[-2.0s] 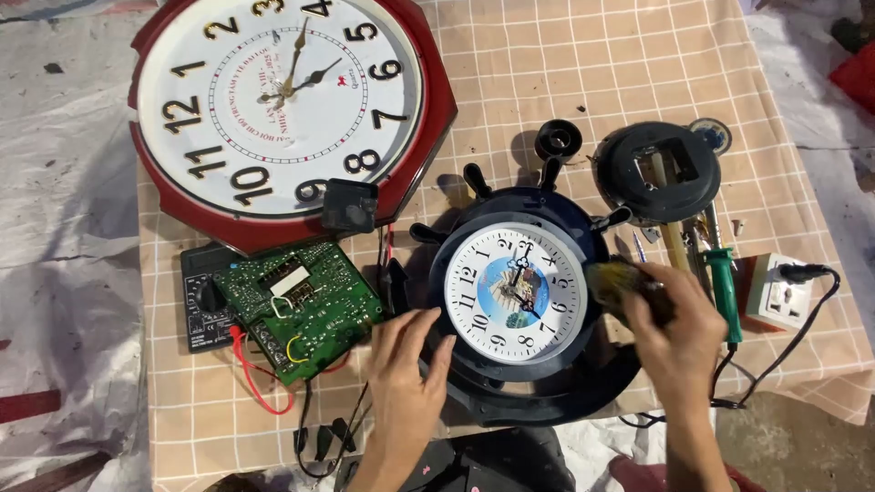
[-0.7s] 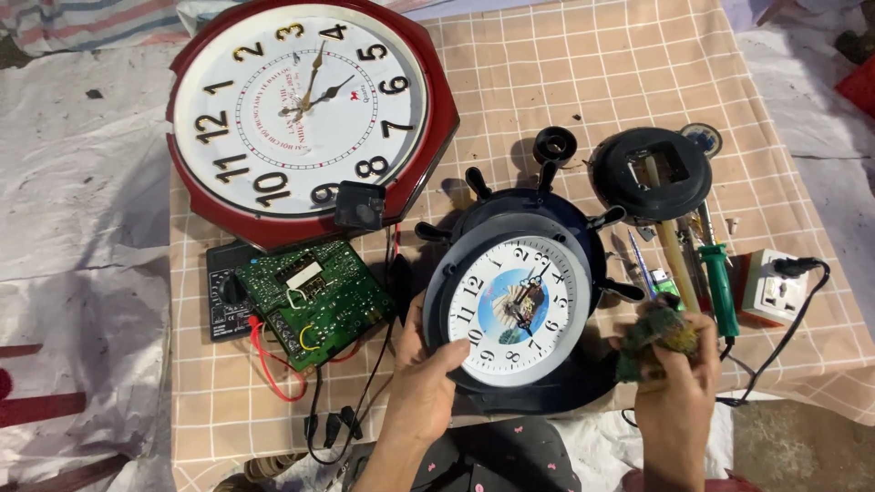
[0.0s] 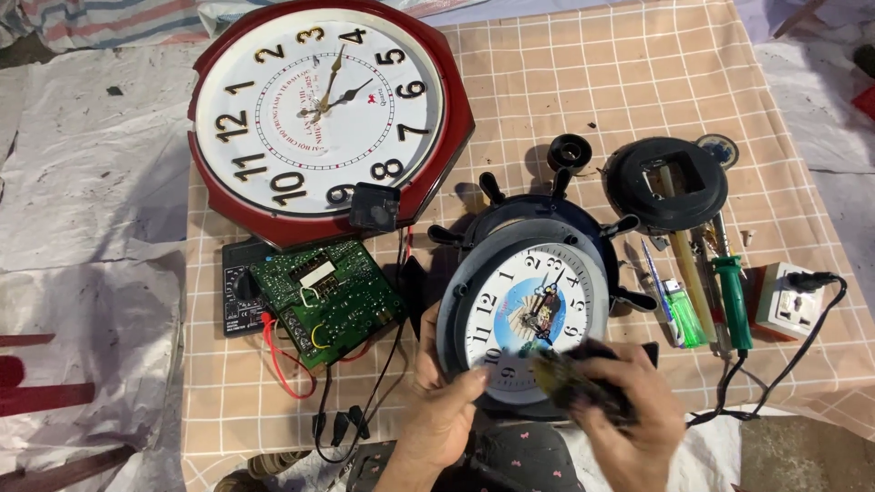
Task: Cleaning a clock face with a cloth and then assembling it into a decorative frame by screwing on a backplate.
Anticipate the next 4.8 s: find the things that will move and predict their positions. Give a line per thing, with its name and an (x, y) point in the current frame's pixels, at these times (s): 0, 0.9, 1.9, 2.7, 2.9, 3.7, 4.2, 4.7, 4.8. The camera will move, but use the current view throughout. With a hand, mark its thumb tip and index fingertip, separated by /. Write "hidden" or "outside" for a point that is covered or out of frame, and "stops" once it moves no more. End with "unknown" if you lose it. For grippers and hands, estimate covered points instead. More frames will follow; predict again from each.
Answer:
small round clock face with dark rim: (525, 316) (523, 342) (498, 343) (466, 317) (467, 311) (448, 293) (480, 322) (459, 292) (452, 290)
dark green-yellow scrubbing cloth: (574, 379) (557, 265) (643, 275) (588, 286) (615, 278) (557, 343) (597, 310) (570, 349) (563, 346)
left hand: (487, 379)/(453, 309) (483, 401)/(472, 323) (443, 402)/(425, 334) (420, 389)/(388, 324) (416, 380)/(383, 317) (429, 377)/(391, 319) (389, 322)/(427, 300) (381, 333)/(409, 301) (370, 342)/(406, 302)
right hand: (582, 395)/(583, 367) (584, 262)/(571, 291) (678, 307)/(658, 266) (587, 308)/(593, 293) (618, 300)/(615, 267) (544, 336)/(545, 325) (588, 322)/(581, 295) (564, 356)/(560, 332) (544, 351)/(555, 332)

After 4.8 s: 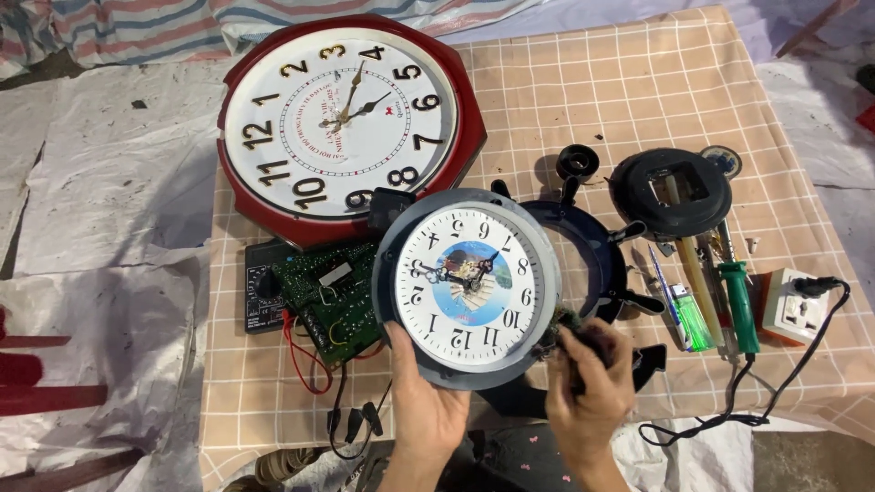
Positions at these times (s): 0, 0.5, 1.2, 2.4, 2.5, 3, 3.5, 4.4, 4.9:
small round clock face with dark rim: (468, 287) (460, 284) (466, 292) (501, 335) (488, 326) (502, 333) (510, 342) (501, 343) (483, 312)
dark green-yellow scrubbing cloth: (574, 342) (494, 390) (580, 341) (624, 314) (614, 336) (635, 334) (589, 294) (615, 286) (578, 375)
left hand: (390, 332)/(423, 298) (408, 345)/(473, 303) (392, 343)/(434, 299) (442, 368)/(414, 324) (394, 333)/(427, 303) (458, 394)/(424, 355) (457, 416)/(440, 382) (414, 385)/(455, 354) (398, 361)/(423, 316)
right hand: (556, 347)/(566, 328) (496, 401)/(487, 376) (566, 349)/(571, 328) (604, 318)/(606, 302) (596, 349)/(593, 330) (633, 326)/(634, 309) (564, 283)/(584, 274) (611, 265)/(617, 257) (578, 334)/(582, 333)

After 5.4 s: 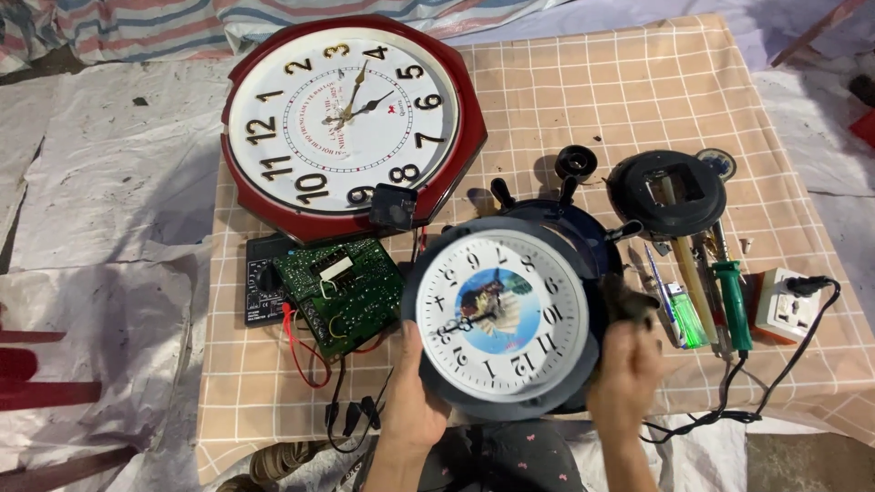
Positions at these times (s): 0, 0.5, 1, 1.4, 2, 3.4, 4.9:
small round clock face with dark rim: (500, 316) (477, 301) (474, 290) (478, 295) (479, 303) (281, 291) (267, 305)
dark green-yellow scrubbing cloth: (628, 303) (588, 352) (522, 385) (502, 398) (592, 347) (695, 278) (692, 293)
left hand: (409, 326)/(441, 308) (397, 331)/(412, 300) (418, 347)/(449, 312) (402, 342)/(429, 306) (390, 339)/(417, 306) (192, 362)/(209, 306) (172, 358)/(204, 316)
right hand: (620, 326)/(603, 329) (574, 362)/(567, 335) (529, 394)/(518, 371) (494, 405)/(481, 384) (587, 355)/(577, 332) (675, 267)/(694, 253) (563, 225)/(569, 210)

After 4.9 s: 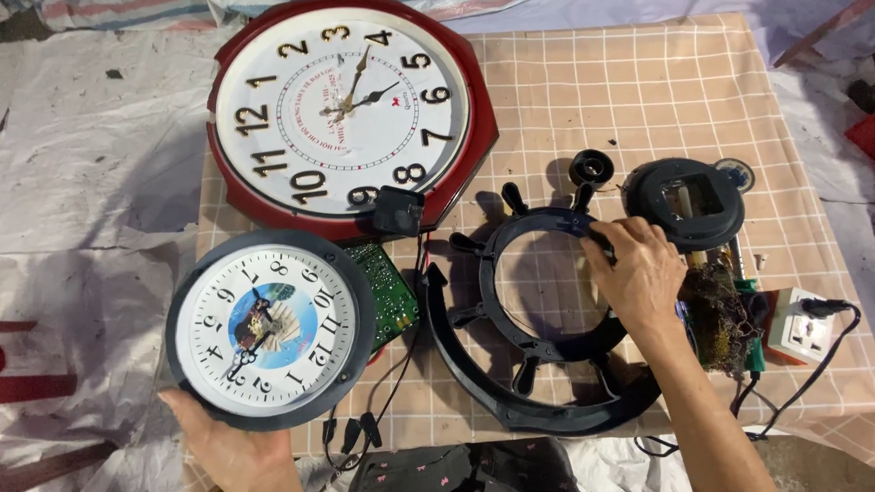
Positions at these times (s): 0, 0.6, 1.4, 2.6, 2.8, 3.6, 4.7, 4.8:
small round clock face with dark rim: (269, 328) (248, 245) (266, 199) (285, 195) stops
left hand: (163, 394)/(197, 336) (131, 277)/(182, 237) (160, 220)/(207, 203) (484, 256)/(488, 220) (522, 252)/(521, 223) (536, 249)/(526, 227) (484, 219)/(486, 213) (481, 216)/(485, 214)
right hand: (588, 240)/(595, 224) (591, 243)/(597, 223) (594, 241)/(596, 222) (623, 278)/(622, 260) (626, 281)/(623, 263) (634, 282)/(631, 268) (692, 281)/(686, 262) (691, 281)/(685, 266)

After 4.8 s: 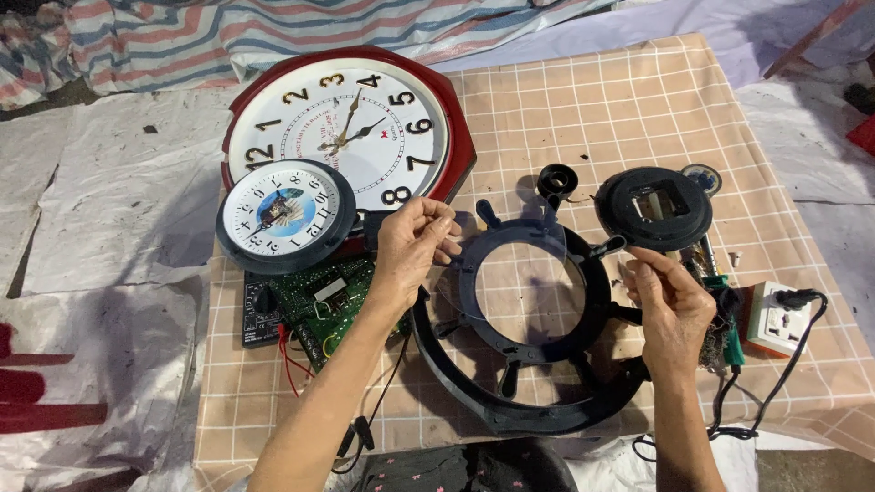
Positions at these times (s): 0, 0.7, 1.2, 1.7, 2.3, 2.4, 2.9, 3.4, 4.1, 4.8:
clear round glass cover: (539, 271) (540, 288) (535, 288) (532, 289) stops
left hand: (447, 217)/(451, 215) (503, 240)/(504, 230) (498, 243)/(495, 240) (484, 250)/(492, 248) (491, 310)/(508, 303) (494, 311)/(506, 304) (494, 315)/(504, 309) (550, 343)/(561, 316) (545, 347)/(561, 321) (540, 350)/(558, 321)
right hand: (642, 264)/(636, 252) (598, 291)/(610, 262) (586, 291)/(598, 263) (582, 296)/(594, 267) (583, 297)/(588, 268) (583, 299)/(588, 267) (578, 294)/(575, 278) (633, 316)/(629, 303) (611, 316)/(607, 309) (612, 318)/(604, 308)

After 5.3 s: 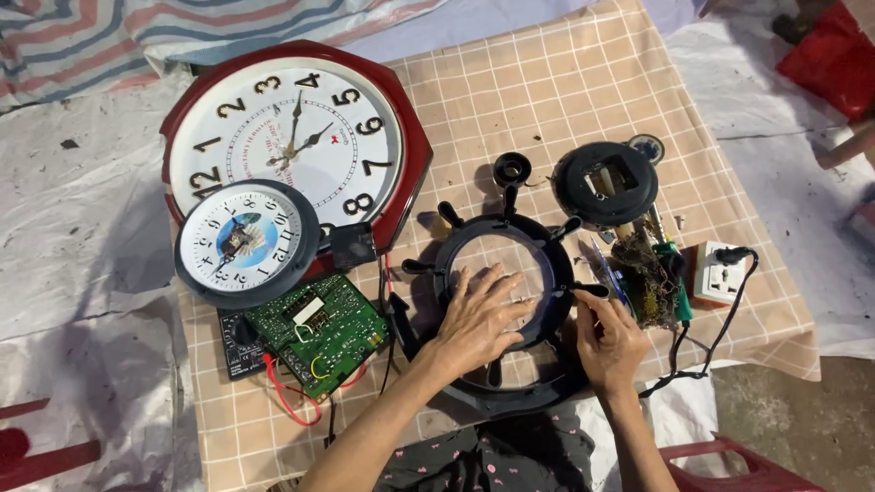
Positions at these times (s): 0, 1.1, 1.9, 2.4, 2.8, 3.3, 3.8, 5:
small round clock face with dark rim: (246, 242) (246, 242) (246, 242) (246, 242) (246, 242) (246, 242) (250, 243) (484, 318)
left hand: (518, 341)/(531, 308) (507, 334)/(506, 288) (316, 380)/(283, 367) (291, 380)/(255, 376) (305, 386)/(275, 377) (206, 314)/(182, 309) (219, 302)/(199, 296) (422, 387)/(411, 352)
right hand: (581, 300)/(572, 293) (625, 315)/(630, 297) (590, 336)/(595, 315) (572, 337)/(582, 336) (559, 347)/(575, 349) (582, 340)/(588, 339) (602, 337)/(607, 330) (497, 370)/(485, 359)

